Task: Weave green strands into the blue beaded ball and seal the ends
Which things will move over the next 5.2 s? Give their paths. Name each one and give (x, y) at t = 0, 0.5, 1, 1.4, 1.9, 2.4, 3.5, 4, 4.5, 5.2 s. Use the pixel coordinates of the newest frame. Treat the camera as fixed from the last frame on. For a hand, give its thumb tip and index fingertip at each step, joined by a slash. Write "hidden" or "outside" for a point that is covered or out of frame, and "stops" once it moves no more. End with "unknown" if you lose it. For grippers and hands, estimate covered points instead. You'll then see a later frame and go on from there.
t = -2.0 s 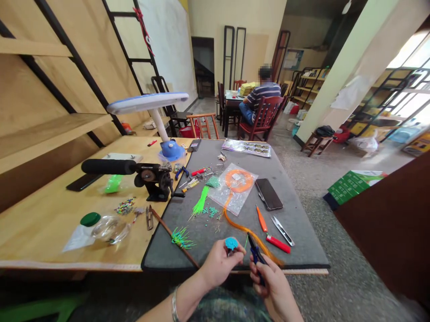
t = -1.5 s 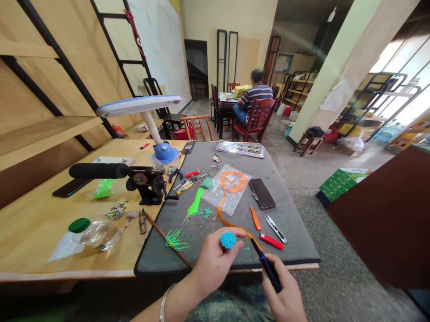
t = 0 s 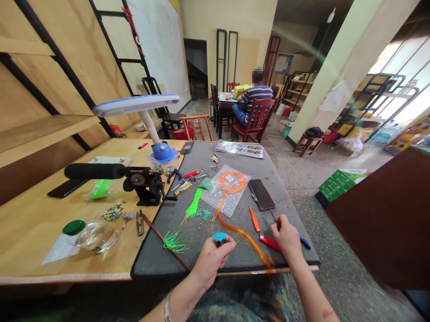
blue beaded ball: (220, 237) (224, 238) (225, 239) (224, 239) (222, 237) (225, 237) (228, 241) (228, 241) (222, 241) (224, 245)
silver thread snips: (271, 221) (244, 250) (245, 247) (262, 237) (271, 224) stops
red lighter: (269, 242) (269, 242) (269, 242) (269, 242) (269, 242) (269, 240) (254, 253) (253, 253) (264, 248) (276, 242)
left hand: (237, 243)/(232, 246) (240, 244)/(234, 248) (242, 246)/(239, 247) (240, 245)/(238, 252) (237, 242)/(235, 249) (239, 245)/(238, 250) (241, 247)/(240, 252) (241, 249)/(240, 253) (240, 250)/(236, 256) (237, 247)/(234, 254)
right hand: (276, 223)/(274, 224) (243, 254)/(242, 257) (246, 249)/(246, 261) (259, 243)/(257, 255) (274, 229)/(271, 224) (265, 238)/(261, 244) (252, 237)/(247, 260) (251, 237)/(246, 261) (273, 234)/(271, 239) (247, 254)/(240, 241)

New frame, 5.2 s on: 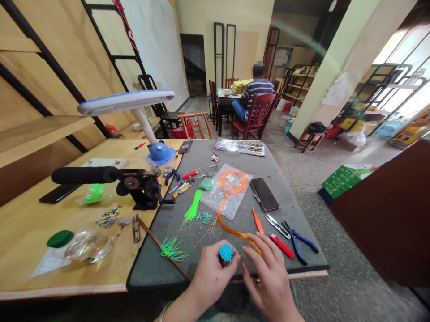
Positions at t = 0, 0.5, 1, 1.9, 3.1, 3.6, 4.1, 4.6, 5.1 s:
blue beaded ball: (226, 253) (227, 251) (227, 259) (226, 256) (214, 264) (171, 271) (155, 279) (155, 281) (185, 270)
left hand: (240, 256)/(237, 263) (239, 256)/(237, 263) (239, 268)/(241, 259) (240, 266)/(239, 263) (226, 273)/(225, 271) (187, 273)/(184, 279) (173, 278)/(172, 281) (169, 275)/(175, 280) (197, 272)/(200, 272)
right hand: (251, 263)/(243, 249) (246, 258)/(239, 254) (250, 263)/(246, 265) (248, 267)/(246, 268) (233, 272)/(228, 273) (217, 281)/(211, 286) (205, 281)/(199, 285) (190, 269)/(190, 270) (206, 253)/(202, 250)

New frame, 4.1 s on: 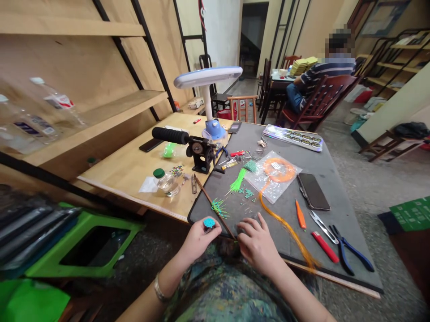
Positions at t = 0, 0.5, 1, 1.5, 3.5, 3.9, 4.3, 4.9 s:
blue beaded ball: (209, 224) (210, 224) (232, 227) (267, 222) hidden (254, 194) (267, 220) (261, 215)
red lighter: (325, 247) (325, 247) (325, 247) (325, 247) (325, 247) (325, 247) (325, 247) (316, 237)
thin green strand: hidden hidden hidden hidden hidden hidden (278, 235) (276, 222)
left hand: (222, 228)/(220, 230) (221, 225)/(222, 231) (242, 232)/(244, 234) (267, 223)/(270, 222) unknown
right hand: (243, 243)/(239, 243) (232, 229)/(231, 230) (247, 223)/(244, 219) (303, 266)/(299, 260) (281, 263)/(277, 266) (291, 236)/(280, 237) (286, 221)/(282, 228) (322, 242)/(318, 241)

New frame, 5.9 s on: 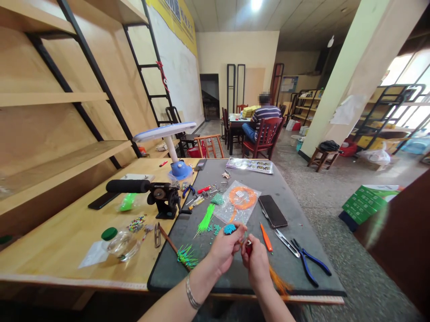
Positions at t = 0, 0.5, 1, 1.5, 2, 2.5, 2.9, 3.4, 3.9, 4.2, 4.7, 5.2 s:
blue beaded ball: (230, 229) (229, 228) (229, 227) (229, 228) (228, 228) (228, 227) (229, 227) (229, 227) (226, 229) (226, 233) (227, 240) (228, 247)
red lighter: (249, 248) (247, 247) (246, 245) (246, 245) (246, 245) (246, 245) (246, 245) (246, 245) (253, 248) (286, 256) (285, 260) (285, 260)
left hand: (246, 227)/(243, 232) (246, 224)/(241, 230) (245, 224)/(240, 230) (245, 224)/(240, 230) (245, 225)/(240, 231) (245, 225)/(240, 230) (245, 224)/(239, 230) (245, 224)/(240, 230) (241, 224)/(237, 228) (234, 229)/(234, 234) (236, 234)/(236, 241) (242, 244)/(241, 251)
right hand: (249, 234)/(245, 254) (247, 232)/(244, 249) (246, 231)/(242, 249) (246, 231)/(242, 250) (246, 231)/(243, 250) (246, 231)/(242, 249) (246, 231)/(242, 249) (245, 231)/(242, 249) (257, 233)/(251, 251) (281, 251)/(284, 257) (254, 243)/(249, 249) (240, 237)/(244, 248)

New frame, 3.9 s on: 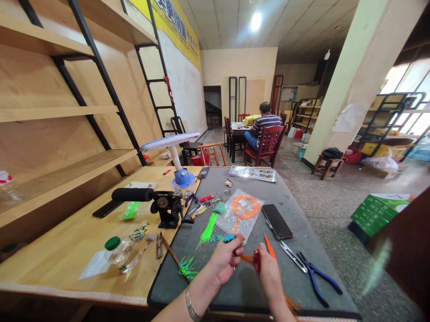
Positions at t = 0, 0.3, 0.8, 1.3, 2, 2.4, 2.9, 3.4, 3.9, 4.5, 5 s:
blue beaded ball: (228, 239) (229, 244) (230, 251) (231, 259) (231, 264) (228, 264) (215, 264) (223, 269) (227, 263) stops
silver thread snips: (294, 257) (294, 257) (294, 257) (294, 257) (294, 257) (294, 257) (294, 257) (294, 257) (285, 247) (247, 269) (247, 269)
red lighter: (257, 260) (291, 269) stops
left hand: (244, 234)/(241, 239) (237, 239)/(237, 245) (239, 245)/(239, 252) (245, 256)/(244, 263) (248, 265)/(246, 268) (241, 259)/(243, 266) (230, 262)/(230, 263) (239, 269)/(237, 269) (241, 261)/(240, 263) stops
right hand: (261, 244)/(255, 264) (286, 264)/(290, 272) (258, 254)/(253, 262) (244, 248)/(248, 260) (241, 252)/(243, 263) (248, 261)/(245, 269) (260, 295)/(257, 296) (280, 269)/(280, 268) (293, 254)/(292, 256) (247, 274)/(246, 270) (245, 272)/(245, 275)

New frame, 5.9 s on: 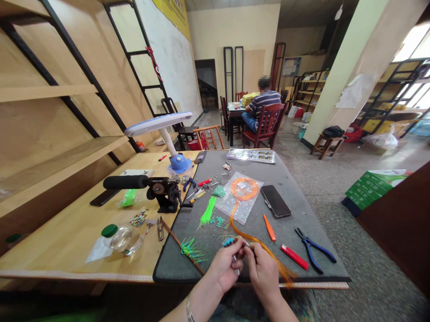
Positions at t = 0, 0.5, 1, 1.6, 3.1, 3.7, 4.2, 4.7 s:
silver thread snips: (247, 245) (286, 230) (292, 232) stops
right hand: (247, 249)/(248, 258) (283, 228)/(289, 231) (284, 239)/(282, 240) (271, 243)/(270, 246) (249, 247)/(246, 250) stops

